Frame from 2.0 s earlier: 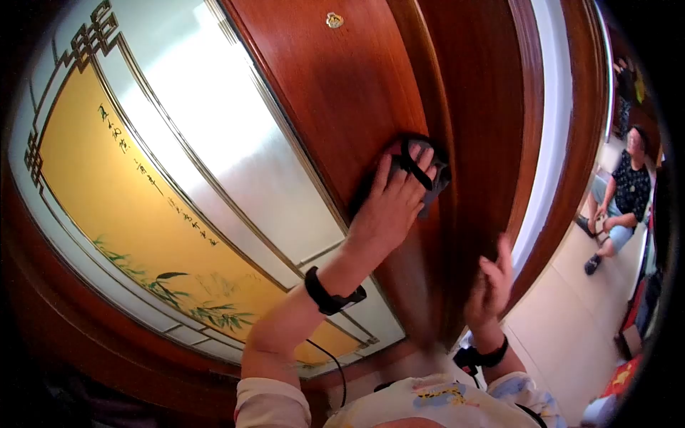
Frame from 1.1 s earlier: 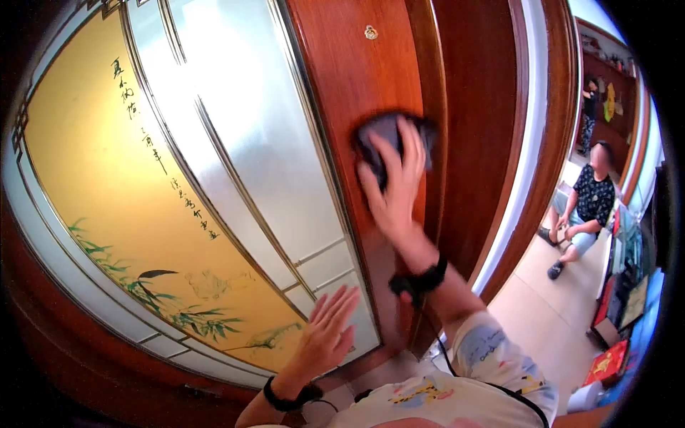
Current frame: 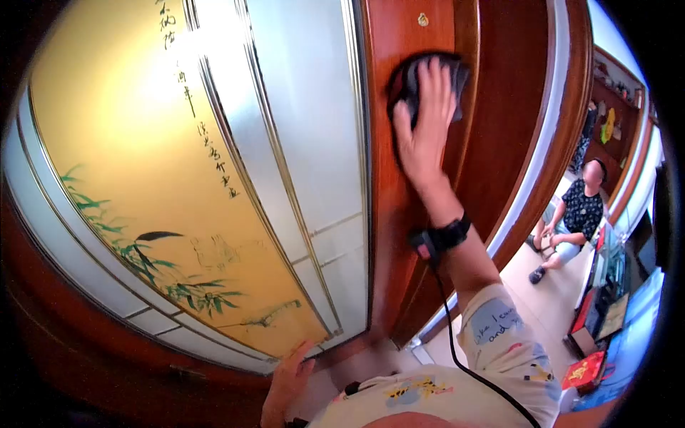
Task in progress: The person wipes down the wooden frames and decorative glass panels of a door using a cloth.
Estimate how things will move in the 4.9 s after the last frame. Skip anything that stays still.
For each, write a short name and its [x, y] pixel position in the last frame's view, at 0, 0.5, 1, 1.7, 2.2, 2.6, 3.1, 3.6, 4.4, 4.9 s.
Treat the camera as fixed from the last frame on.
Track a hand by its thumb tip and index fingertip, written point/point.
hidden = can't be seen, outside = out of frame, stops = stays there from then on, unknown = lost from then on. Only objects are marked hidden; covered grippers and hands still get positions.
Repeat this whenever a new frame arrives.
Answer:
dark gray and magenta cloth: [428, 91] [402, 238] [452, 57] [484, 90] outside outside [450, 222] [464, 230] [493, 248] [522, 180]
left hand: [313, 361]/[310, 340] [316, 364]/[313, 345] [306, 368]/[302, 351] [329, 355]/[328, 337] [343, 341]/[342, 325] [350, 339]/[349, 322] [340, 355]/[342, 338] [343, 350]/[346, 333] [309, 373]/[311, 356] [320, 361]/[321, 344]
right hand: [401, 94]/[423, 57] [380, 253]/[394, 231] [436, 54]/[437, 22] [477, 154]/[454, 119] outside outside [464, 243]/[444, 230] [495, 34]/[488, 1] [506, 258]/[513, 239] [517, 167]/[543, 137]

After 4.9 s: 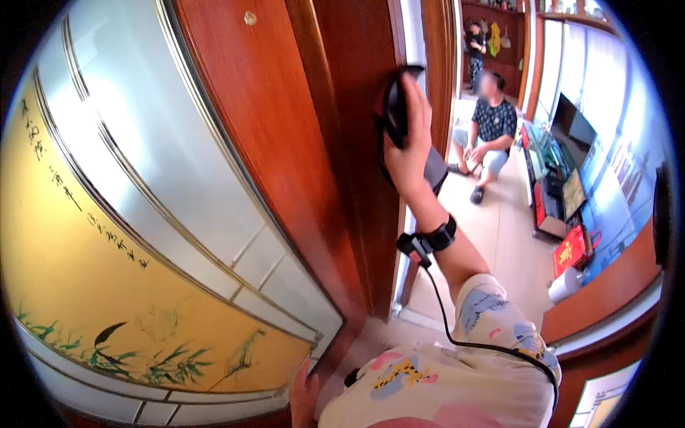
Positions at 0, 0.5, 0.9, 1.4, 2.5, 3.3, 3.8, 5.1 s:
dark gray and magenta cloth: [405, 126] outside [397, 144] [395, 284] [309, 332] [348, 298] [339, 130] [357, 227]
left hand: [316, 377]/[308, 362] [331, 354]/[324, 339] [333, 365]/[326, 348] [328, 373]/[322, 357] [304, 321]/[296, 320] [306, 329]/[298, 318] [313, 367]/[306, 356] [301, 397]/[297, 388]

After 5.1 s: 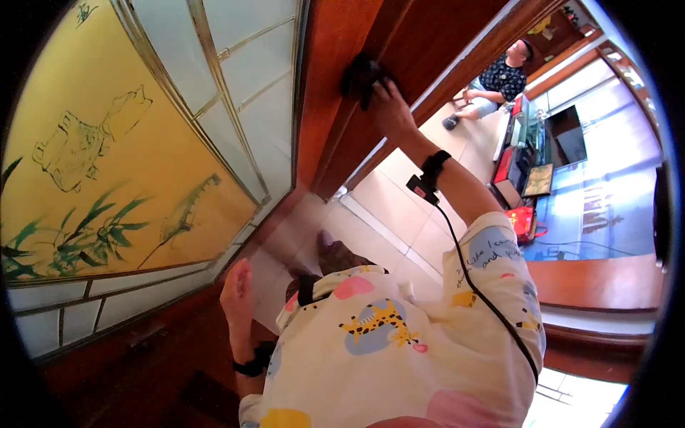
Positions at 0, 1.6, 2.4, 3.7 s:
dark gray and magenta cloth: [364, 80] [325, 113] hidden [335, 142]
left hand: [251, 273]/[246, 260] [249, 271]/[242, 258] [239, 274]/[235, 262] [252, 302]/[243, 293]
right hand: [379, 115]/[372, 104] [319, 117]/[334, 110] [370, 52]/[371, 19] [325, 148]/[321, 148]

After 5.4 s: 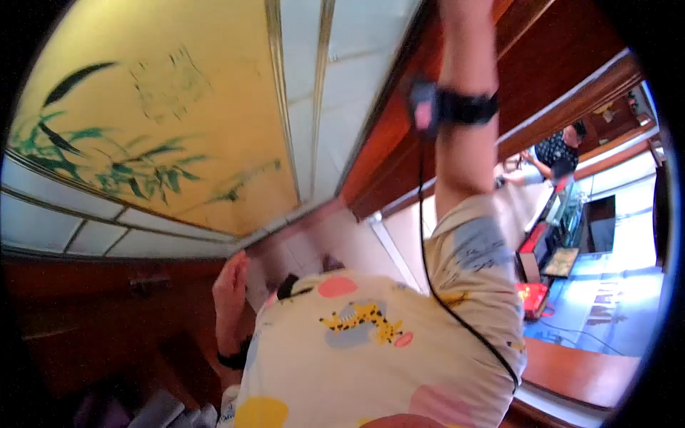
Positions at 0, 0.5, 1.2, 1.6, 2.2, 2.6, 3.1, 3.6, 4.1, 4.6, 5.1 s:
dark gray and magenta cloth: hidden [335, 105] hidden [100, 172] hidden hidden hidden [95, 228] hidden [200, 95] hidden
left hand: [247, 275]/[246, 263] [238, 262]/[234, 252] [211, 251]/[212, 241] [154, 278]/[151, 262] [93, 280]/[69, 282] [85, 254]/[62, 254] [96, 248]/[72, 249] [117, 286]/[75, 286] unknown

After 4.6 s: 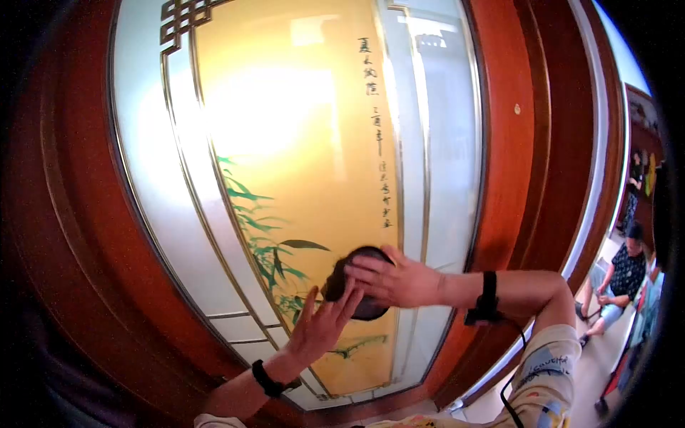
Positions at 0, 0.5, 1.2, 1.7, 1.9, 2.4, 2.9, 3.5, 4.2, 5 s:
dark gray and magenta cloth: [362, 284] [407, 71] [428, 288] [453, 204] [459, 167] [447, 167] [438, 181] [339, 134] [365, 323] [280, 233]
left hand: [347, 309]/[352, 280] [408, 84]/[405, 22] [428, 296]/[424, 256] [435, 48]/[435, 13] [470, 223]/[479, 171] [454, 155]/[460, 102] [448, 215]/[460, 170] [350, 125]/[337, 74] [357, 329]/[381, 319] [299, 260]/[300, 212]
right hand: [381, 292]/[352, 271] [427, 53]/[429, 21] [433, 287]/[440, 257] [516, 210]/[528, 190] [491, 246]/[509, 228] [520, 267]/[538, 251] [524, 262]/[547, 248] [518, 258]/[537, 240] [517, 255]/[528, 238] [520, 258]/[529, 241]

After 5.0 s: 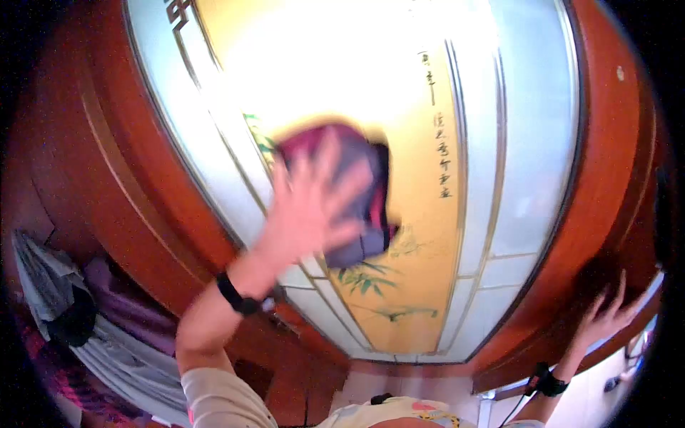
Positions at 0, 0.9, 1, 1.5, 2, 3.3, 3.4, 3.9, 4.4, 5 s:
dark gray and magenta cloth: [337, 193] [308, 50] [311, 165] [238, 144] [220, 178] [477, 66] [493, 170] [491, 66] [542, 71] [495, 295]
left hand: [360, 227]/[364, 167] [337, 78]/[307, 4] [350, 196]/[327, 127] [274, 151]/[219, 101] [253, 180]/[201, 143] [503, 140]/[530, 73] [493, 231]/[526, 190] [495, 52]/outside [563, 101]/[568, 29] [483, 310]/[505, 294]
right hand: [615, 284]/[630, 266] [610, 288]/[623, 268] [602, 292]/[617, 274] [598, 288]/[612, 272] [595, 287]/[609, 273] [606, 292]/[616, 279] [605, 293]/[616, 278] [606, 295]/[615, 282] [605, 292]/[613, 282] [602, 291]/[610, 281]

